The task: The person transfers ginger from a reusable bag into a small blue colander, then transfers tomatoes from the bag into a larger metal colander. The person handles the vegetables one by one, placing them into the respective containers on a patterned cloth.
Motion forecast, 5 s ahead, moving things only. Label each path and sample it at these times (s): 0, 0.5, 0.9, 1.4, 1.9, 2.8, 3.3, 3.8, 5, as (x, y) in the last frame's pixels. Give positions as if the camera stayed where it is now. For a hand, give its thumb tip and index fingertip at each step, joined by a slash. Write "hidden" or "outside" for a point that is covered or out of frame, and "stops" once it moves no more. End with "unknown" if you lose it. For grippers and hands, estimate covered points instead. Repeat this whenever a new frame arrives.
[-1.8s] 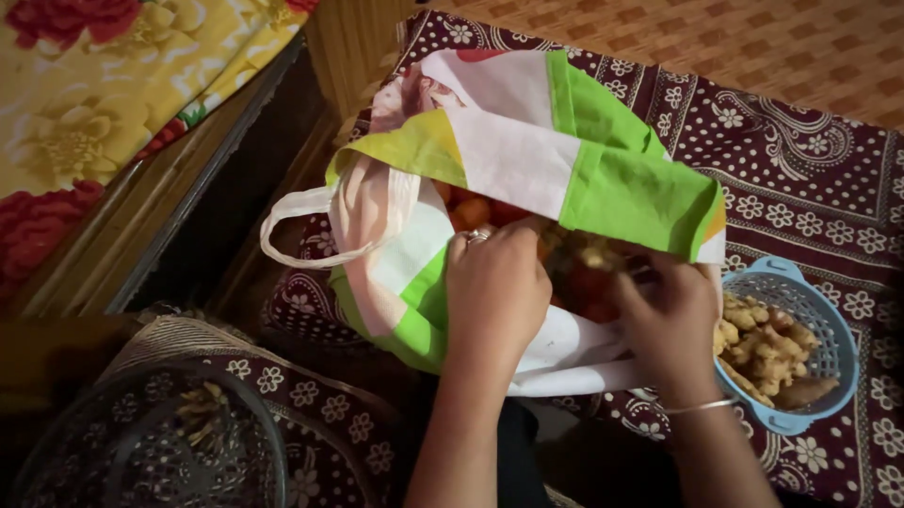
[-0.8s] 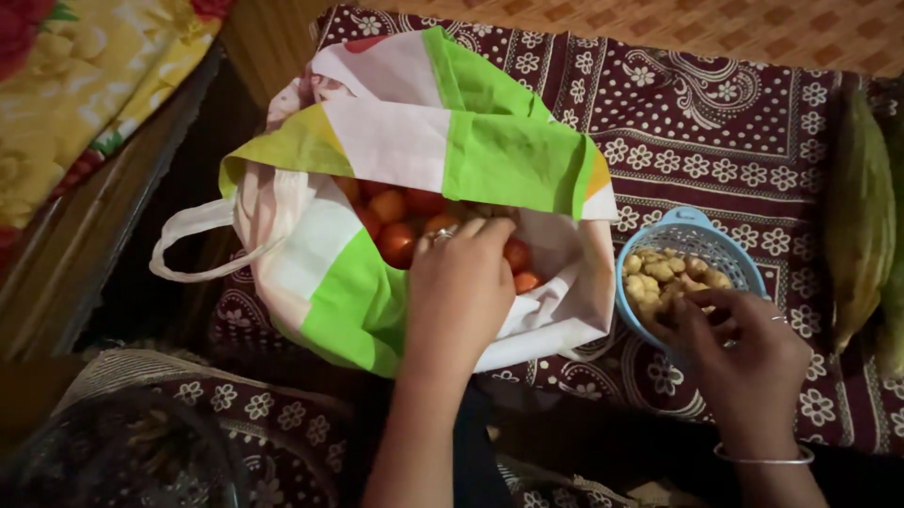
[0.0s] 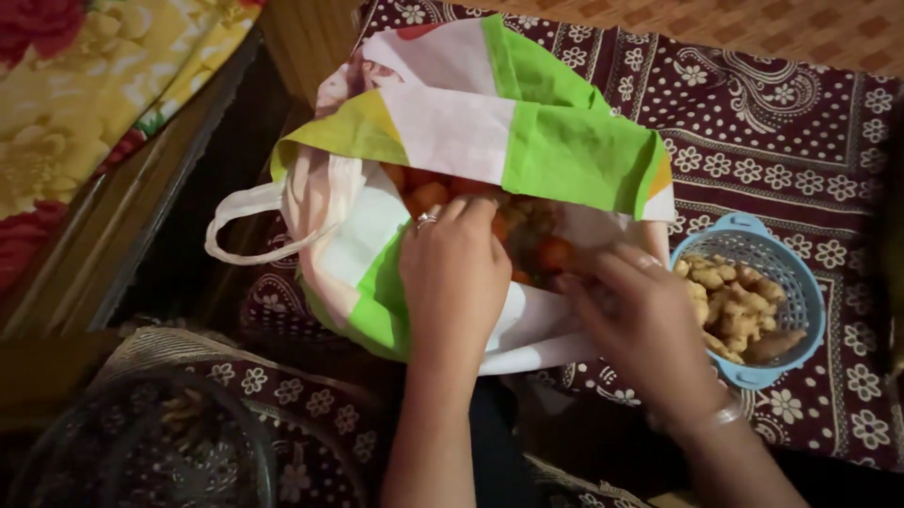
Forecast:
ginger piece: hidden hidden (555, 250) (740, 315) (812, 313) (717, 350) hidden hidden hidden
left hand: (482, 231)/(489, 225) (489, 224)/(492, 217) (523, 235)/(526, 218) (630, 291)/(614, 287) (693, 320)/(679, 319) (695, 342)/(689, 339) (544, 238)/(554, 226) (494, 236)/(507, 218) (498, 227)/(511, 209)
right hand: (572, 294)/(575, 271) (513, 233)/(511, 217) (572, 267)/(574, 240) (740, 328)/(753, 303) (827, 327)/(850, 307) (745, 360)/(753, 349) (625, 335)/(636, 325) (537, 233)/(543, 217) (531, 212)/(541, 195)

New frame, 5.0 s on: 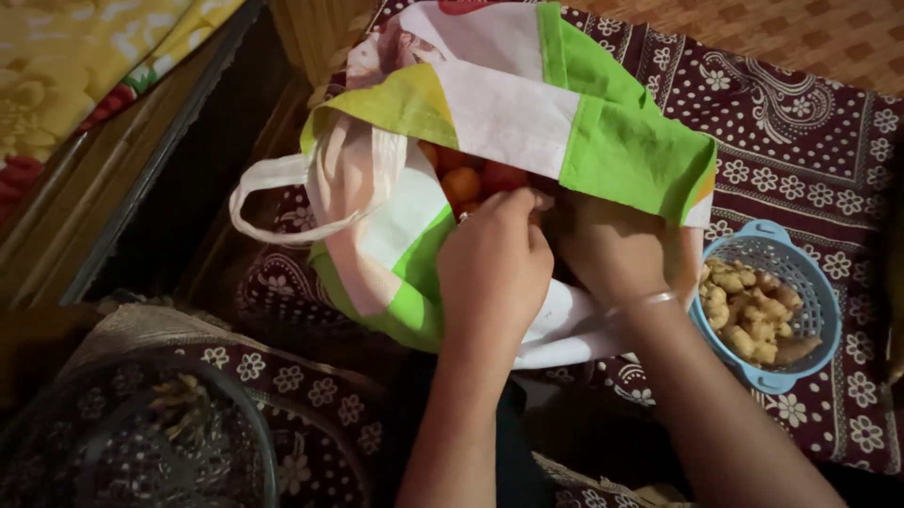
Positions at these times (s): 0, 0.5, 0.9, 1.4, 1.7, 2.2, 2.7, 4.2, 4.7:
green and white cloth bag: (506, 176) (510, 184) (516, 197) (516, 197) (516, 197) (516, 197) (516, 197) (520, 189) (507, 191)
ginger piece: hidden (621, 270) (707, 329) (814, 335) (811, 335) (785, 353) (813, 345) hidden hidden
left hand: (528, 223)/(541, 205) (595, 238)/(597, 226) (714, 317)/(715, 300) (742, 341)/(738, 332) (734, 353)/(733, 344) (725, 349)/(719, 338) (719, 351)/(718, 338) (561, 209)/(546, 197) (550, 200)/(537, 195)
right hand: (554, 209)/(564, 192) (618, 281)/(626, 250) (731, 343)/(714, 319) (849, 346)/(825, 330) (843, 350)/(825, 332) (786, 361)/(806, 336) (826, 346)/(838, 337) (645, 323)/(646, 302) (546, 233)/(548, 225)

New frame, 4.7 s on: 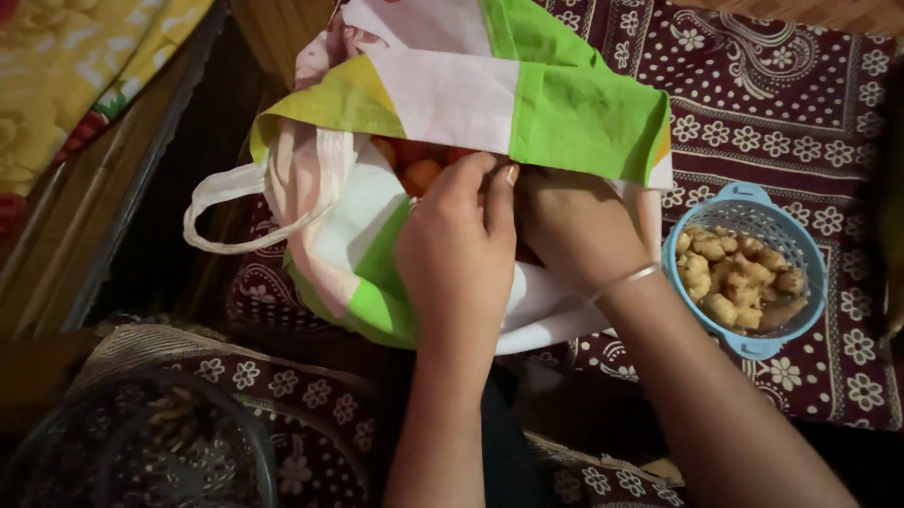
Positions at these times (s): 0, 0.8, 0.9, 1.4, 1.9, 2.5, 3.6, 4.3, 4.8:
green and white cloth bag: (459, 162) (461, 166) (460, 166) (481, 165) (481, 165) (481, 165) (481, 165) (472, 161) (470, 161)
small ginger piece: hidden (529, 204) (546, 220) (692, 287) (796, 278) (768, 216) (768, 225) stops
left hand: (508, 168)/(496, 165) (510, 181)/(504, 179) (530, 193)/(526, 185) (682, 271)/(672, 262) (723, 285)/(725, 257) (700, 281)/(699, 253) (630, 223)/(624, 219) (507, 197)/(499, 192) (509, 198)/(495, 196)
right hand: (519, 204)/(522, 196) (532, 213)/(544, 196) (553, 235)/(568, 214) (704, 314)/(716, 289) (790, 288)/(805, 268) (779, 250)/(782, 229) (787, 274)/(764, 245) (525, 198)/(531, 179) (526, 203)/(538, 200)

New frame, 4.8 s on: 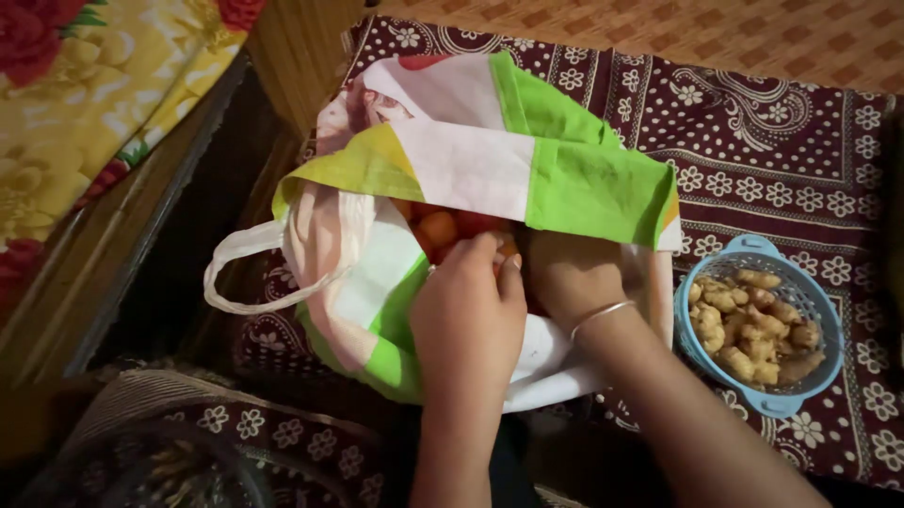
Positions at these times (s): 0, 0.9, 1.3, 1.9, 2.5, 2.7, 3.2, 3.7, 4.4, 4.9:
green and white cloth bag: (476, 226) (484, 236) (484, 236) (484, 236) (484, 236) (484, 236) (494, 237) (493, 242) (534, 222) (530, 232)
ginger piece: hidden (668, 329) (801, 330) (727, 308) hidden hidden hidden hidden hidden hidden
left hand: (513, 258)/(499, 255) (645, 303)/(639, 290) (705, 354)/(696, 340) (699, 372)/(686, 354) (709, 373)/(695, 363) (644, 338)/(632, 331) (498, 385)/(494, 389) (509, 349)/(499, 364) (514, 263)/(473, 157) (483, 243)/(465, 154)
right hand: (527, 255)/(539, 252) (706, 332)/(685, 329) (826, 342)/(826, 309) (739, 326)/(742, 293) (723, 363)/(738, 314) (729, 351)/(733, 320) (549, 413)/(547, 359) (562, 404)/(584, 354) (644, 223)/(654, 192) (610, 297)/(592, 250)

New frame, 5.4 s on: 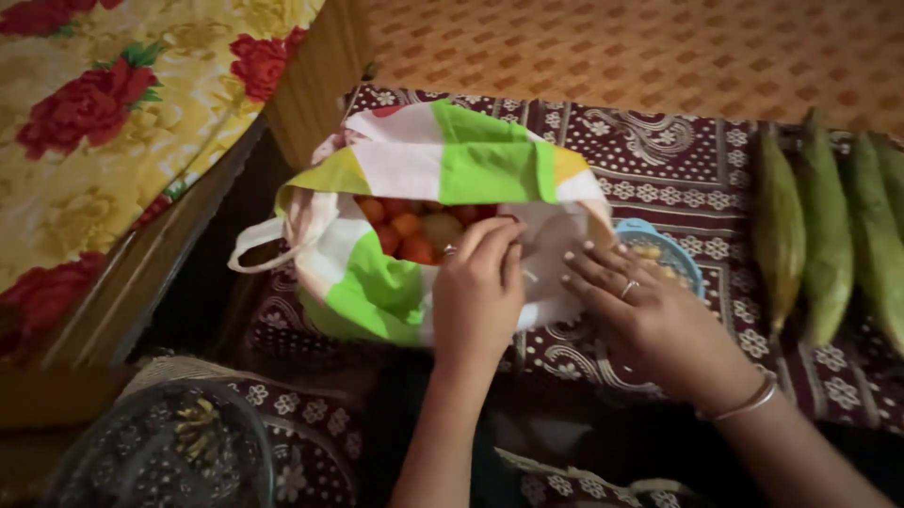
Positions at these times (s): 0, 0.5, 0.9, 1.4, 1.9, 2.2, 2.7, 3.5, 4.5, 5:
small blue colander: (650, 265) (650, 265) (635, 279) (626, 274) (637, 279) (637, 283) (712, 216) (731, 135) (741, 157) (741, 157)
blue perforated domed lid: hidden outside outside outside outside outside outside (891, 225) (754, 136) (730, 130)
left hand: (517, 246)/(519, 226) (651, 343)/(647, 332) (617, 327)/(562, 296) (603, 316)/(575, 295) (602, 311)/(581, 301) (590, 307)/(576, 304) (648, 242)/(634, 236) (668, 160)/(646, 164) (660, 211)/(647, 192) (669, 211)/(656, 191)
right hand: (598, 318)/(568, 272) (709, 340)/(719, 318) (790, 340)/(794, 329) outside outside outside outside (861, 246)/(871, 236) (745, 136)/(763, 132) (725, 123)/(731, 118)

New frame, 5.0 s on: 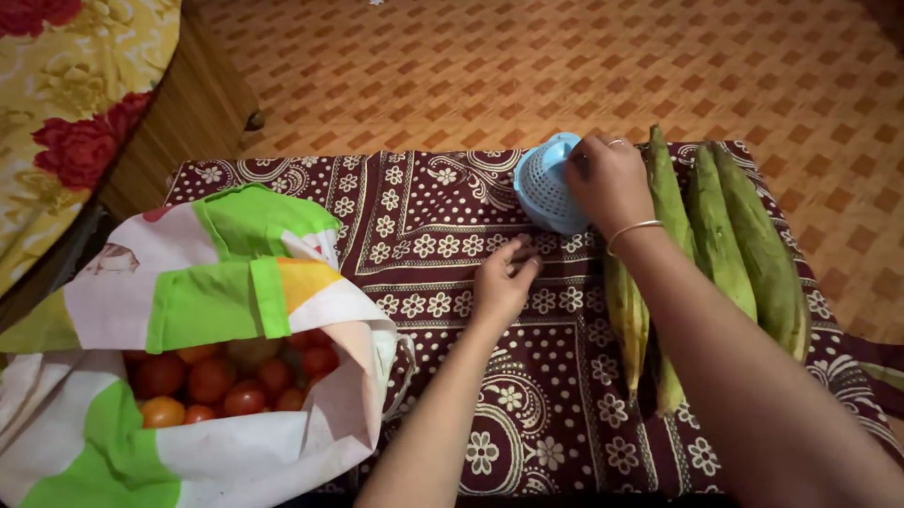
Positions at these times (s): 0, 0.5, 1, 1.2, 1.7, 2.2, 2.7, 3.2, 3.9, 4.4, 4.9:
blue perforated domed lid: (561, 179) (567, 178) (568, 179) (581, 183) (581, 183) (581, 183) (581, 183) (581, 183) hidden hidden hidden
left hand: (539, 259)/(527, 236) (541, 263)/(533, 244) (542, 265)/(535, 247) (545, 270)/(536, 250) (537, 332)/(553, 307) (484, 433)/(476, 393) outside outside outside outside outside
right hand: (570, 163)/(574, 158) (579, 198)/(588, 173) (580, 207)/(594, 172) (581, 238)/(598, 207) (597, 344)/(599, 301) (537, 476)/(543, 423) outside outside outside outside outside

